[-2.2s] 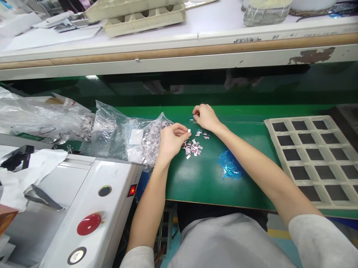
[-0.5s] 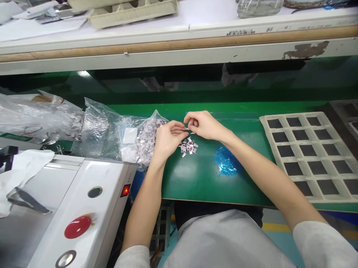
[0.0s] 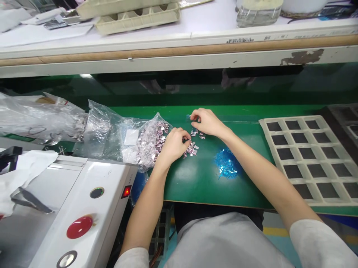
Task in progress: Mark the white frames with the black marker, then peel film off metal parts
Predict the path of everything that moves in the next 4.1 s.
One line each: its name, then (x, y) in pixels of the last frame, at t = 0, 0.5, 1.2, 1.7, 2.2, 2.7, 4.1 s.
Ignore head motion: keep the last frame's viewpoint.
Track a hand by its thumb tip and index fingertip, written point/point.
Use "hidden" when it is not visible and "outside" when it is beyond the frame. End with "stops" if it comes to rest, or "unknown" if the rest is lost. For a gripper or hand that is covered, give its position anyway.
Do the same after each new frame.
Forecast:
left hand: (189, 141)/(191, 142) (187, 133)/(186, 131) (187, 129)/(180, 129) (186, 129)/(180, 129) (188, 130)/(181, 129) (188, 131)/(184, 129) (182, 130)/(183, 128)
right hand: (194, 123)/(191, 122) (190, 115)/(187, 116) (187, 125)/(186, 127) (187, 125)/(185, 127) (186, 126)/(184, 128) (186, 128)/(181, 124) (189, 116)/(186, 117)

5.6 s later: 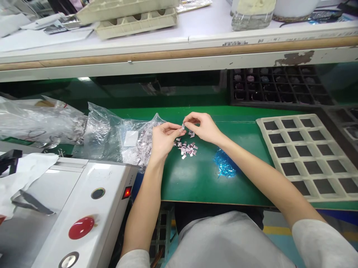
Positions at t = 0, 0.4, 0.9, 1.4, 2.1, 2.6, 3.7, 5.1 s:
clear plastic strip: (224, 122) (224, 122) (224, 122) (223, 121) (201, 100) (224, 89) stops
small metal part: (183, 127) (186, 131) (190, 133) hidden hidden hidden hidden hidden
small metal part: hidden hidden hidden hidden hidden (200, 134) (208, 131) (194, 128)
left hand: (188, 128)/(181, 128) (190, 133)/(184, 130) (189, 136)/(184, 131) (187, 131)/(181, 128) (190, 135)/(191, 134) (198, 133)/(200, 133) (209, 136)/(206, 133) (193, 128)/(194, 124)
right hand: (185, 125)/(184, 125) (188, 131)/(183, 127) (192, 133)/(190, 134) (210, 125)/(205, 123) (199, 114)/(196, 111) (203, 136)/(201, 133) (206, 135)/(209, 131) (204, 135)/(201, 133)

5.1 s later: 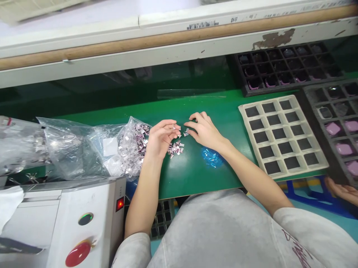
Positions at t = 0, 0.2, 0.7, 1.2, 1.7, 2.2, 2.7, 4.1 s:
small metal part: (186, 134) (186, 133) (184, 127) (185, 126) (179, 125) (175, 130) hidden hidden
small metal part: hidden hidden (186, 135) (186, 135) (186, 135) (184, 134) (186, 128) (165, 135)
left hand: (174, 129)/(175, 124) (175, 124)/(171, 130) (184, 123)/(182, 130) (185, 123)/(182, 129) (179, 121)/(176, 127) (176, 126)/(175, 129) (188, 127)/(185, 131) (166, 130)/(166, 130)
right hand: (188, 130)/(186, 128) (188, 131)/(189, 132) (184, 130)/(189, 127) (188, 126)/(190, 128) (192, 128)/(193, 132) (186, 134)/(185, 135) (187, 127)/(186, 126) (195, 129)/(194, 130)

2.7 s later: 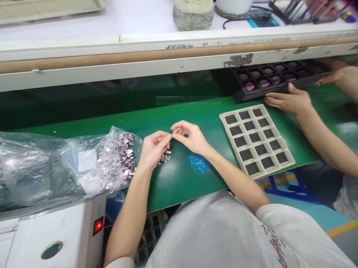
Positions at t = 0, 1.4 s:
small metal part: (171, 135) (149, 143)
left hand: (173, 134)/(170, 138) (150, 138)/(150, 138)
right hand: (171, 134)/(171, 132) (181, 135)/(180, 137)

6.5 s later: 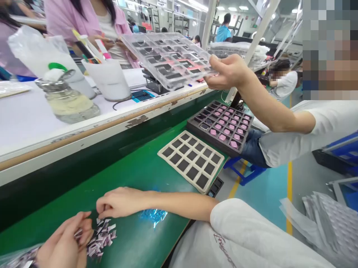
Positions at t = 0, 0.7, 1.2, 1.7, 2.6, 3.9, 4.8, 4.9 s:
small metal part: hidden (94, 205) (80, 210) (55, 243) hidden hidden hidden hidden
small metal part: hidden hidden hidden hidden (87, 208) (55, 244) hidden hidden
left hand: (91, 211)/(89, 221) (93, 203)/(97, 206) (81, 206)/(82, 215) (53, 217)/(61, 231) (89, 206)/(91, 213) (49, 217)/(58, 235) (86, 205)/(88, 215) (86, 206)/(88, 214)
right hand: (96, 222)/(102, 216) (90, 204)/(96, 201) (100, 200)/(99, 205) (101, 215)/(93, 217) (86, 213)/(91, 205) (99, 214)/(91, 223) (92, 205)/(96, 205) (90, 207)/(94, 207)

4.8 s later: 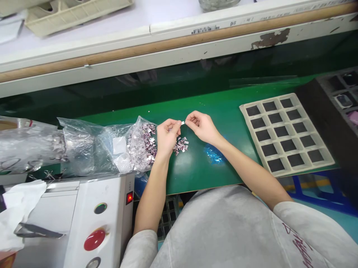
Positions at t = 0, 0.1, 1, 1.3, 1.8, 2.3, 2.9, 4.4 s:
small metal part: (183, 123) (182, 123) (170, 129) (169, 130) hidden hidden hidden hidden
small metal part: hidden hidden hidden (183, 139) (185, 121) (182, 123) (166, 126) hidden
left hand: (183, 120)/(181, 127) (183, 120)/(181, 127) (171, 124)/(171, 126) (170, 118)/(172, 126) (187, 121)/(186, 124) (182, 122)/(183, 126) (165, 124)/(166, 126) (187, 130)/(183, 127)
right hand: (185, 122)/(186, 123) (184, 122)/(186, 124) (191, 130)/(184, 129) (188, 137)/(185, 141) (184, 123)/(185, 121) (185, 124)/(184, 126) (180, 134)/(175, 135) (177, 130)/(184, 127)

